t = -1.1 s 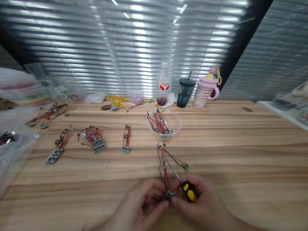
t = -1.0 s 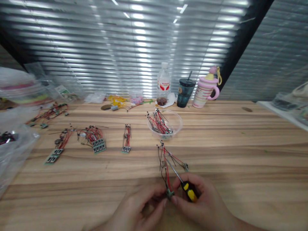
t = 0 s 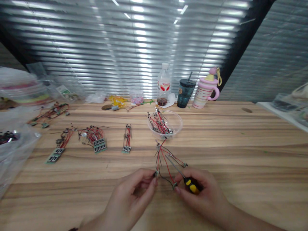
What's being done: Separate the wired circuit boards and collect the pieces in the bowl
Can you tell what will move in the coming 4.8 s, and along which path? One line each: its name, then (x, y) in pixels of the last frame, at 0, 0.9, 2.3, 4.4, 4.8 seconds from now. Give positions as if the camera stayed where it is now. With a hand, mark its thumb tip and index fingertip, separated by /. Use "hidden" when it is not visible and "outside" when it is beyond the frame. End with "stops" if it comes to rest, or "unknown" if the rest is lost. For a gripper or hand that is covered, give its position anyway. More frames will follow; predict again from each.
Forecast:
yellow and black screwdriver: (186, 180) (189, 162) (191, 166) (179, 164) (199, 123)
small wired circuit board: (158, 163) (152, 172) (178, 166) (159, 162) (170, 126)
small wired circuit board: (168, 172) (176, 158) hidden hidden hidden
left hand: (157, 184)/(159, 182) (154, 192)/(156, 193) (173, 183)/(180, 169) unknown
right hand: (179, 187)/(176, 184) (187, 167)/(182, 164) (182, 180)/(178, 166) (182, 167)/(175, 159) (186, 129)/(190, 121)

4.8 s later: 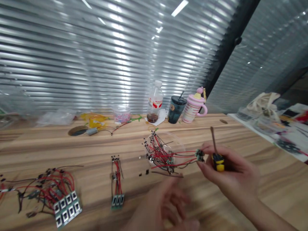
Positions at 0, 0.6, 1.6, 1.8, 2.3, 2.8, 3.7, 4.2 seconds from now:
yellow and black screwdriver: (217, 156) (181, 149) (190, 144) (190, 138) (208, 132) (199, 141) (206, 132) (174, 128)
small wired circuit board: (180, 159) (169, 148) hidden hidden hidden hidden hidden hidden
left hand: (192, 220)/(187, 184) (166, 140)/(165, 142) (168, 145)/(165, 139) (168, 139)/(166, 131) (180, 126)/(180, 128) (177, 127)/(174, 125) (171, 130)/(171, 130) (163, 128)/(164, 125)
right hand: (200, 161)/(205, 153) (178, 154)/(176, 151) (187, 146)/(181, 147) (186, 141)/(180, 142) (207, 136)/(202, 133) (197, 141)/(193, 143) (194, 138)/(202, 136) (168, 135)/(167, 133)

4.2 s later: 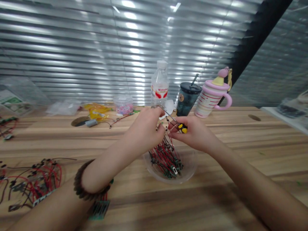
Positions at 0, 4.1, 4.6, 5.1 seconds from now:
yellow and black screwdriver: (179, 126) hidden hidden outside
narrow wired circuit board strip: hidden (105, 186) (100, 193) (101, 226)
left hand: (163, 125)/(166, 120) (83, 200)/(92, 195) (109, 223)/(107, 209) outside/(120, 228)

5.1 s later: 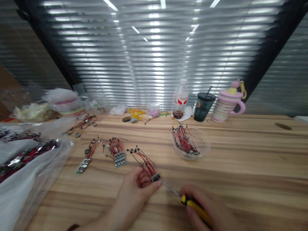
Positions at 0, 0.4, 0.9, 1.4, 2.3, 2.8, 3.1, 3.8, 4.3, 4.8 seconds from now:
yellow and black screwdriver: (183, 200) (188, 195) (194, 192) (199, 179) (190, 172) (191, 173) (190, 173) (187, 175) (187, 173) (188, 172)
narrow wired circuit board strip: (149, 168) (152, 166) (154, 171) (158, 173) (164, 175) (167, 171) (161, 169) (163, 167) (168, 172) (165, 172)
small wired circuit board: hidden hidden hidden hidden hidden hidden (172, 165) (170, 168) (174, 176) (173, 170)
left hand: (164, 180)/(158, 173) (167, 172)/(160, 168) (169, 183)/(164, 175) (174, 192)/(168, 177) (177, 197)/(169, 183) (173, 189)/(167, 177) (171, 183)/(165, 174) (171, 184)/(168, 169) (171, 189)/(173, 174) (170, 188)/(170, 174)
right hand: (191, 209)/(179, 202) (195, 204)/(185, 185) (195, 202)/(186, 189) (193, 193)/(192, 179) (179, 176)/(181, 177) (176, 182)/(182, 180) (178, 178)/(180, 177) (176, 185)/(179, 183) (177, 179)/(177, 179) (179, 176)/(179, 177)

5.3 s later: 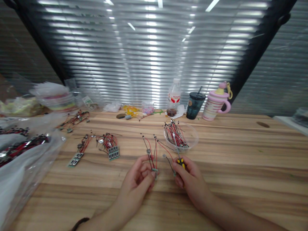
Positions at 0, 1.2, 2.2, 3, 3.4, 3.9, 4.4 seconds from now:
yellow and black screwdriver: (180, 161) (194, 134) (168, 173) (179, 167) (183, 167) (175, 161) (174, 163)
narrow wired circuit board strip: (153, 160) (148, 155) (140, 152) (145, 153) (151, 156) (156, 158) (162, 158)
small wired circuit board: (168, 153) (181, 133) hidden hidden hidden hidden hidden
left hand: (157, 170)/(155, 160) (157, 167)/(153, 162) (152, 159)/(147, 156) (152, 168)/(151, 161) (157, 173)/(157, 168) (160, 177)/(157, 172) (162, 177)/(162, 169)
right hand: (172, 161)/(174, 165) (187, 136)/(188, 139) (167, 177)/(154, 163) (176, 172)/(168, 170) (183, 174)/(174, 172) (160, 176)/(166, 167) (163, 171)/(163, 166)

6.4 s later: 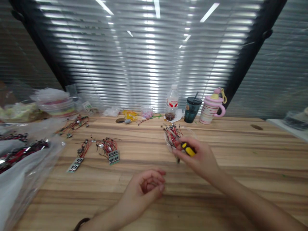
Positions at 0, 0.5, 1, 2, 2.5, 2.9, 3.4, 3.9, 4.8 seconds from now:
yellow and black screwdriver: (185, 146) (190, 134) (195, 133) (159, 171) (160, 169) (161, 168) (170, 164) stops
narrow wired circuit board strip: (177, 149) (181, 140) hidden hidden hidden hidden hidden hidden hidden
wide wired circuit board panel: (112, 151) (112, 151) (110, 151) (136, 146) (138, 146) (139, 147) (154, 165) (151, 161) (158, 179)
left hand: (166, 187)/(164, 185) (147, 164)/(147, 165) (119, 151)/(108, 159) (144, 156)/(137, 156) (146, 159)/(140, 156) (144, 158)/(141, 155) (156, 179)/(155, 171) (155, 176)/(154, 166) (157, 201)/(156, 195)
right hand: (175, 150)/(175, 144) (185, 138)/(184, 137) (192, 135)/(191, 133) (156, 176)/(151, 169) (157, 170)/(153, 175) (159, 167)/(155, 170) (157, 176)/(164, 167) (160, 166)/(163, 163) (163, 166)/(163, 162)

